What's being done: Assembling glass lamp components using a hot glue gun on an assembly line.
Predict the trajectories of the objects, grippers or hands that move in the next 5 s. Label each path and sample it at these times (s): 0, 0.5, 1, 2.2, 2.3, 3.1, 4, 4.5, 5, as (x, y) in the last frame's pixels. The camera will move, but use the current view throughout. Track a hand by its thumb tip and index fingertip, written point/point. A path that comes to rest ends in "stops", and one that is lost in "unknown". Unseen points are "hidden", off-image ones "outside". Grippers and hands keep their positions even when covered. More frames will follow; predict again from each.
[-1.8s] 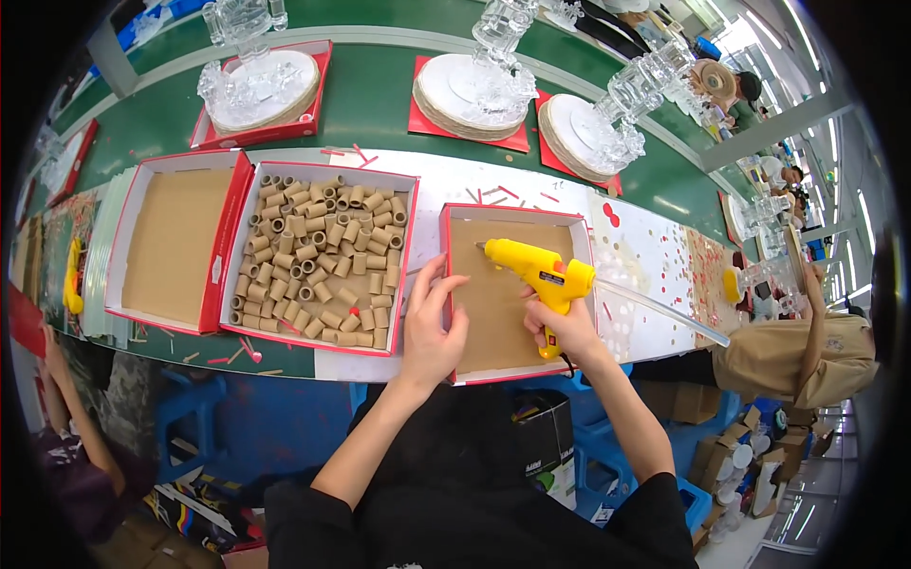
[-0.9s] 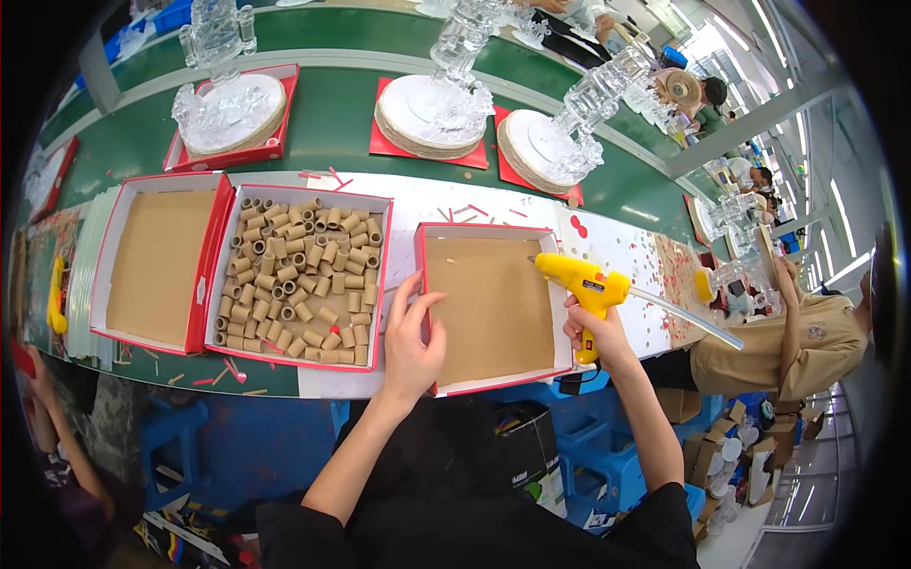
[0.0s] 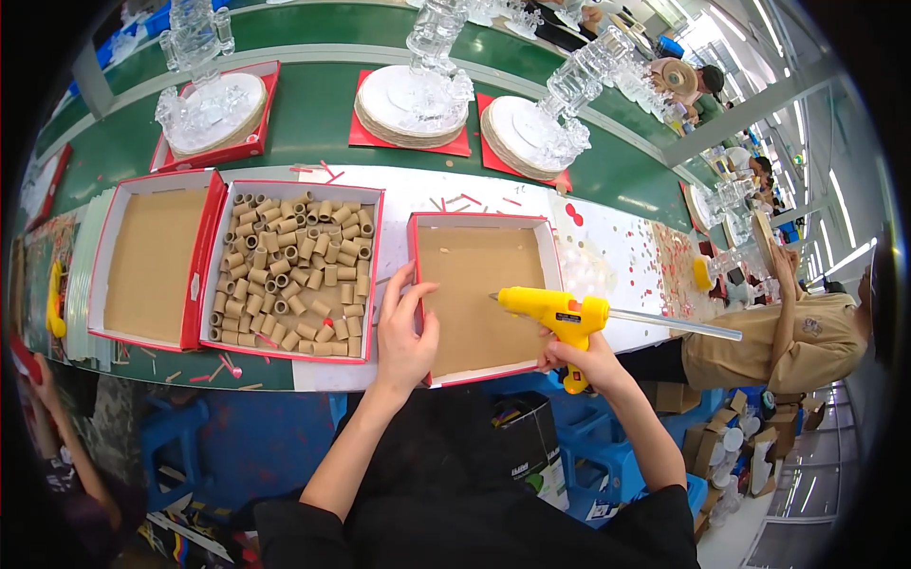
yellow hot glue gun: (564, 316) (560, 314) (564, 315) (537, 364) (545, 368) (602, 360) (639, 272) (625, 273) (625, 273)
glass lamp on a round white base: (424, 71) (424, 71) (424, 71) (424, 71) (424, 71) (424, 71) (424, 71) (424, 71) (271, 29)
right hand: (550, 344)/(547, 326) (544, 344)/(544, 337) (549, 343)/(549, 337) (526, 397)/(527, 393) (537, 400)/(533, 389) (587, 390)/(588, 383) (643, 277)/(627, 282) (617, 305)/(607, 312) (602, 301)/(597, 309)

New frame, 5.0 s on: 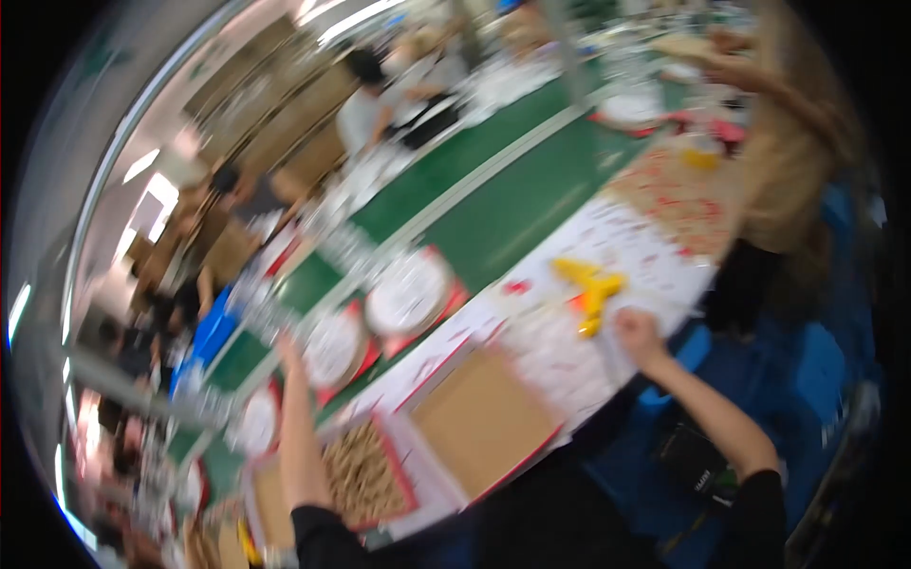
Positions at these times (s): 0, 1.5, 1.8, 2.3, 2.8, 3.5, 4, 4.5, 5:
red cardboard tray: (481, 417) (481, 417) (481, 417) (481, 417) (481, 417) (481, 417) (517, 397) (486, 407) (496, 402)
glass lamp on a round white base: (302, 331) (423, 387) (428, 380) (438, 381) (450, 379) (463, 388) (508, 357) (463, 377) (447, 381)
left hand: (307, 325)/(309, 320) (366, 395)/(377, 378) (371, 387)/(391, 371) (395, 396)/(407, 398) (428, 394)/(428, 378) (458, 399)/(458, 387) (451, 383)/(459, 374) (479, 491)/(467, 465) (491, 478)/(487, 465)
right hand: (624, 320)/(629, 329) (626, 311)/(631, 321) (627, 313)/(631, 323) (633, 310)/(637, 316) (631, 304)/(626, 316) (476, 371)/(484, 362) (519, 360)/(515, 347) (565, 443)/(560, 428) (493, 371)/(480, 334)

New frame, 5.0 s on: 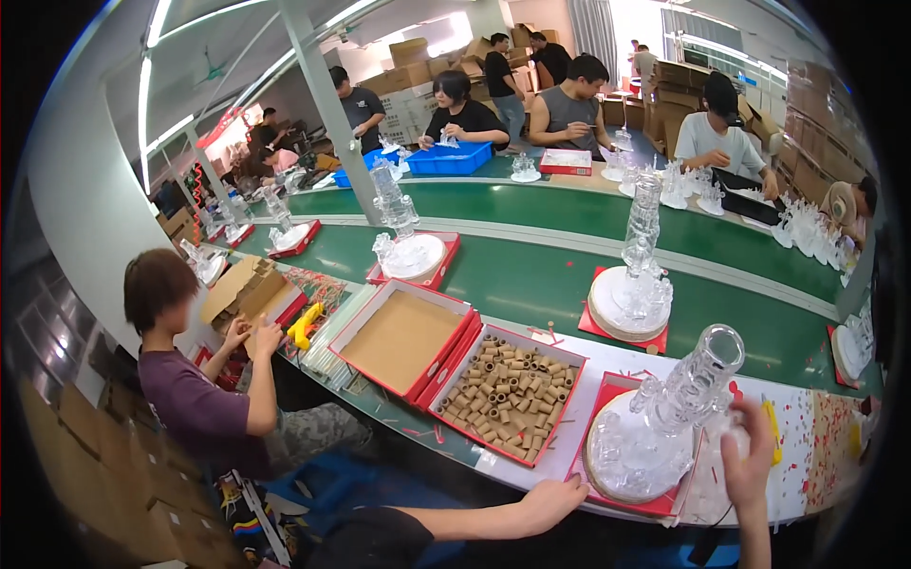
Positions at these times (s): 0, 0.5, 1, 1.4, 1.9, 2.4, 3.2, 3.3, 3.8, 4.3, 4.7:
yellow hot glue gun: (772, 431) (772, 431) (772, 431) (772, 431) (772, 431) (772, 431) (786, 447) (783, 466) (718, 488) (673, 514) (670, 515)
red cardboard tray: (635, 447) (628, 475) (581, 550) (582, 507) (631, 433) (630, 441) stops
glass lamp on a round white base: (669, 413) (677, 493) outside (651, 499) (657, 395) (666, 388) stops
small cardboard tube: hidden hidden hidden hidden hidden hidden (510, 440) (512, 444) (567, 455) (577, 471) (581, 474)
left hand: (567, 502)/(576, 488) (538, 508)/(552, 503) (559, 545)/(581, 551) (541, 494)/(569, 500) (524, 436)/(528, 419) (525, 444)/(526, 432) (516, 447)/(519, 433) (515, 455)/(522, 437) (563, 460)/(567, 442) (569, 472)/(575, 459) (572, 475)/(579, 464)
right hand: (715, 443)/(732, 406) (712, 531)/(757, 445) outside/(722, 515) (776, 477)/(781, 412) (698, 392)/(715, 354) (740, 479)/(742, 493) (763, 488)/(758, 481) (756, 506)/(758, 484) (685, 545)/(691, 504) (634, 566)/(644, 527) (636, 562)/(648, 524)

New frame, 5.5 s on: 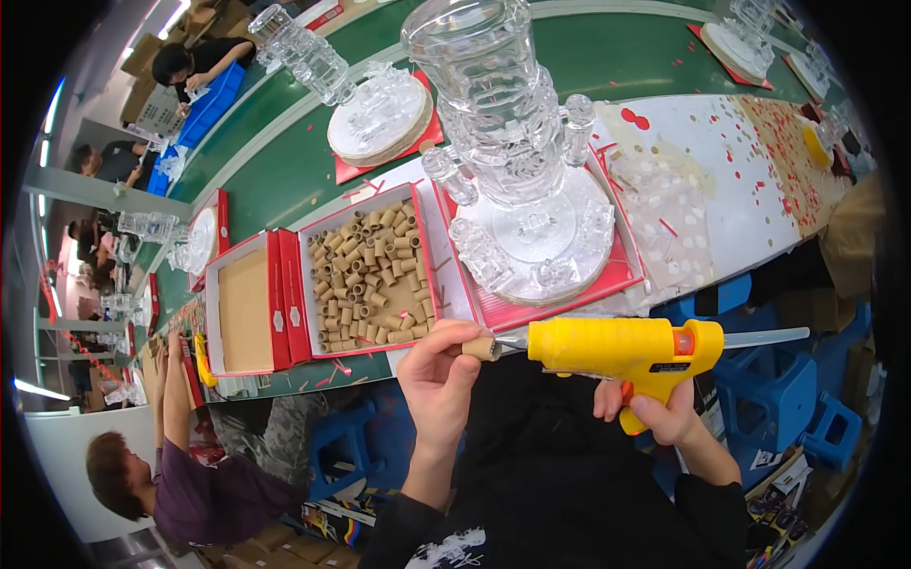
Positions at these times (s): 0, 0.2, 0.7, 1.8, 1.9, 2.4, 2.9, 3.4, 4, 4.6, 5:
yellow hot glue gun: (638, 356) (639, 356) (639, 358) (697, 216) stops
small cardboard tube: (481, 347) (481, 346) (480, 344) (525, 344) (551, 347) (647, 346) (665, 321) (659, 294) (643, 294) stops
left hand: (473, 362)/(473, 327) (474, 364)/(467, 326) (475, 361)/(464, 325) (536, 356)/(525, 329) (564, 358)/(555, 330) (631, 356)/(638, 323) (630, 291)/(635, 276) (623, 296)/(631, 272) (624, 302)/(630, 281) stops
right hand: (632, 403)/(618, 342) (631, 403)/(621, 346) (631, 402)/(620, 346) (723, 257)/(723, 245) (684, 308)/(677, 288) (657, 350)/(655, 336) (674, 325)/(672, 318) (667, 301)/(667, 289) (654, 300)/(651, 283) stops

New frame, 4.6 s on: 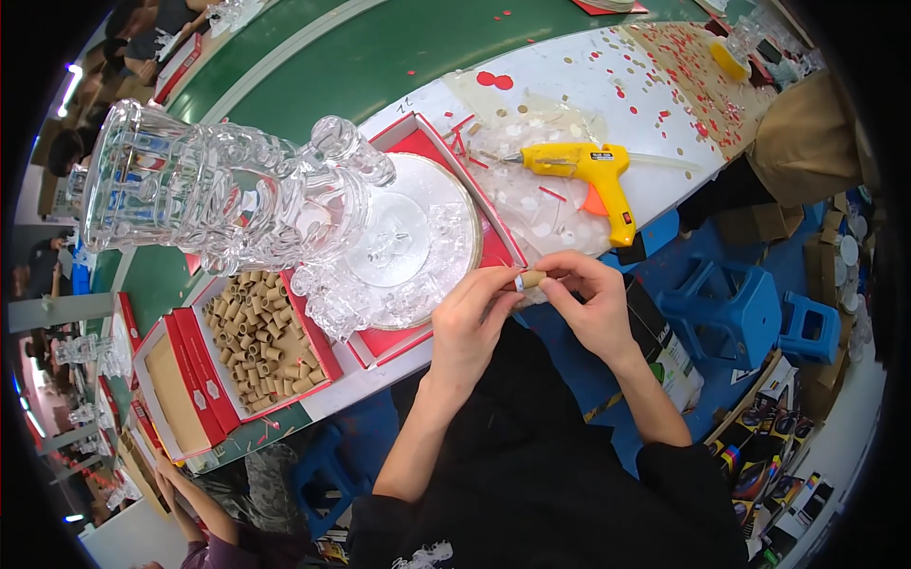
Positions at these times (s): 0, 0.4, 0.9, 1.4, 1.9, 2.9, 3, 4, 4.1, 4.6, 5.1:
yellow hot glue gun: (591, 169) (591, 169) (591, 166) (652, 229) (634, 287) (628, 289) (629, 291) (639, 254) (639, 209) (626, 149) (626, 148)
small cardboard tube: (532, 280) (532, 279) (507, 282) (503, 286) (497, 285) (496, 287) (495, 285) (495, 274) (490, 274) (498, 265) hidden
small white cap: (520, 283) (519, 283) (493, 288) (487, 290) (482, 288) (480, 290) (480, 289) (481, 284) (477, 284) hidden hidden
left hand: (512, 295)/(513, 271) (512, 294)/(512, 272) (485, 300)/(486, 277) (485, 299)/(480, 277) (483, 298)/(480, 275) (484, 300)/(479, 278) (483, 299)/(478, 277) (484, 294)/(474, 273) (483, 294)/(472, 274) (481, 289)/(481, 278) (483, 289)/(491, 274)
right hand: (544, 284)/(538, 265) (544, 282)/(536, 264) (606, 208)/(623, 185) (651, 266)/(643, 228) (632, 335)/(622, 292) (624, 330)/(618, 294) (623, 337)/(619, 296) (626, 294)/(628, 262) (627, 245)/(626, 226) (614, 172)/(613, 164) (613, 173)/(612, 165)

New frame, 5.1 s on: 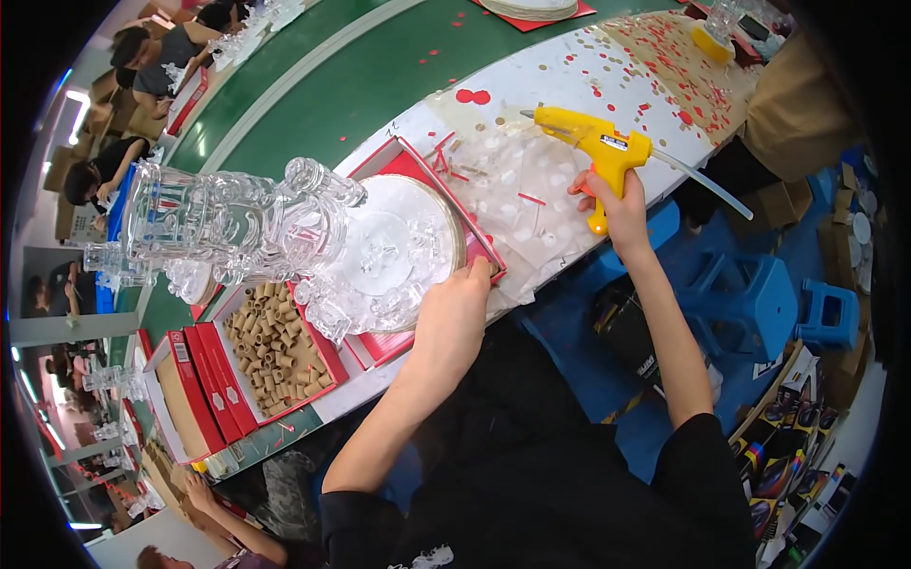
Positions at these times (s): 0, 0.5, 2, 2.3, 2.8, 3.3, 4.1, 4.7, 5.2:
yellow hot glue gun: (604, 147) (605, 147) (598, 142) (598, 140) (608, 135) (607, 126) (607, 143) (535, 164) (479, 196)
red cardboard tray: (401, 255) (401, 255) (282, 159) stops
glass lamp on a round white base: (290, 235) (290, 235) (234, 131) (228, 140) stops
red cardboard tray: (182, 398) (182, 398) (182, 398) (182, 398) (189, 400) (165, 354) (421, 259) (423, 259) (409, 257)
left hand: (471, 294)/(477, 280) (481, 288)/(486, 275) (194, 89)/(166, 93) (216, 114)/(173, 119) (196, 451)/(182, 422) (203, 433)/(200, 432) (436, 285)/(430, 258) (426, 341)/(404, 318) (417, 330)/(401, 313)
right hand: (592, 173)/(592, 165) (589, 173)/(591, 164) (592, 165)/(597, 150) (592, 167)/(596, 154) (599, 159)/(602, 147) (601, 149)/(601, 138) (606, 163)/(605, 151) (530, 218)/(525, 175) (485, 245)/(476, 218)

